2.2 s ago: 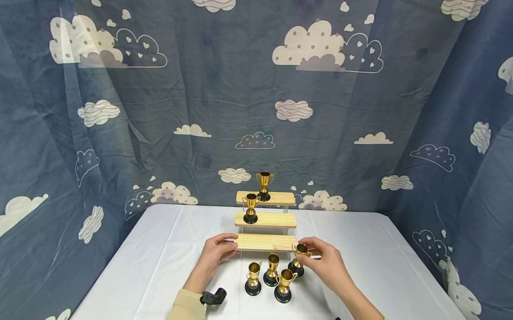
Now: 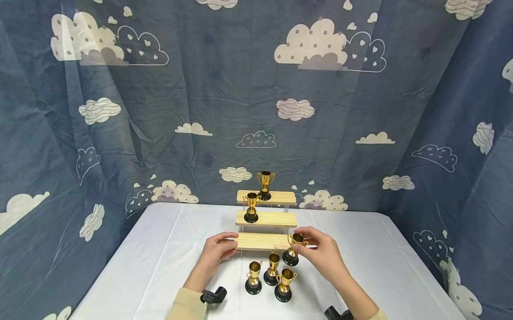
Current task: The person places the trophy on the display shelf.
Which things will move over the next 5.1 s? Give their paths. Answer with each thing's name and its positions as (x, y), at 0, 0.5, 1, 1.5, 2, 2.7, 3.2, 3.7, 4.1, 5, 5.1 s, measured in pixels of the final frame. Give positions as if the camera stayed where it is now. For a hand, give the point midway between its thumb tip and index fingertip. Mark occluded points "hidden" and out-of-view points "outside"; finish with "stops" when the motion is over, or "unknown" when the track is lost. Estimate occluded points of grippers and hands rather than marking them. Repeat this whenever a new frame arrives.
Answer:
small gold trophy with black base: (294, 250) (293, 245) (291, 242) (289, 237) (287, 232) (285, 226) (284, 221) (284, 216) (283, 214) (280, 210) (280, 210)
right hand: (300, 237) (299, 234) (298, 230) (296, 225) (295, 222) (292, 214) (291, 210) (290, 205) (289, 202) (286, 198) (286, 198)

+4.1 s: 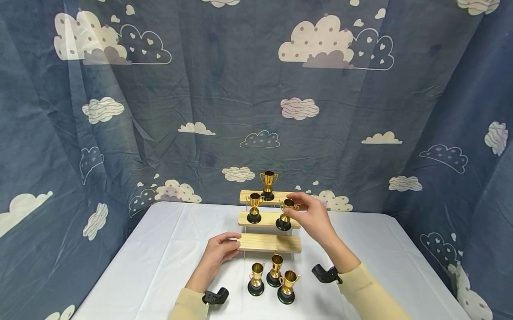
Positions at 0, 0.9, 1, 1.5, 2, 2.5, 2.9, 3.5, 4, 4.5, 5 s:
right hand: (292, 203) (289, 199) (289, 198) (288, 198) (287, 198) (287, 198) (288, 196) (300, 195) (310, 198) (308, 211) (298, 233)

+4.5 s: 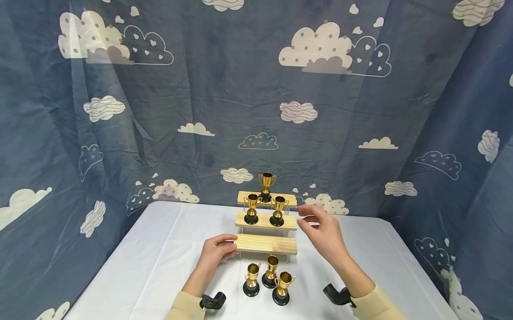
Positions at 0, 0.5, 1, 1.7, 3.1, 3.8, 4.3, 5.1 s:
small gold trophy with black base: (283, 288) (283, 288) (283, 288) (283, 288) (283, 288) (284, 287) (285, 284) (291, 275)
right hand: (305, 213) (295, 235) (291, 254) (290, 267) (288, 275) (288, 275) (291, 272) (297, 263)

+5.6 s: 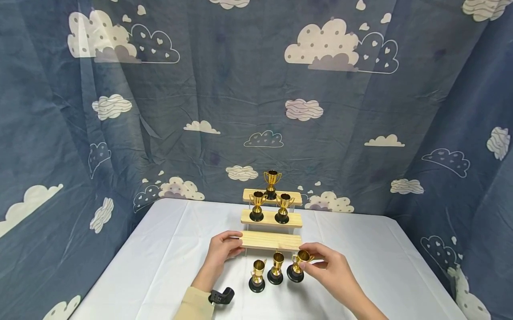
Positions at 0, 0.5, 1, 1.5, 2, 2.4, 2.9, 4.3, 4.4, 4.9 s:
small gold trophy with black base: (300, 266) (300, 261) (298, 254) (297, 249) (296, 243) (291, 235) (283, 228) (266, 228) (265, 229) (260, 230)
right hand: (306, 254) (307, 248) (305, 242) (304, 237) (303, 231) (297, 225) (289, 218) (272, 216) (271, 216) (265, 219)

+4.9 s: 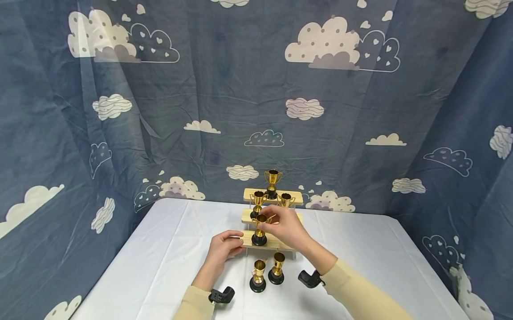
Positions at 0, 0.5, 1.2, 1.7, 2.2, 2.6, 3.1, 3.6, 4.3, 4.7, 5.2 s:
right hand: (266, 219) (262, 219) (261, 219) (261, 219) (261, 219) (261, 219) (262, 218) (266, 219) (277, 222) (281, 227) (283, 237)

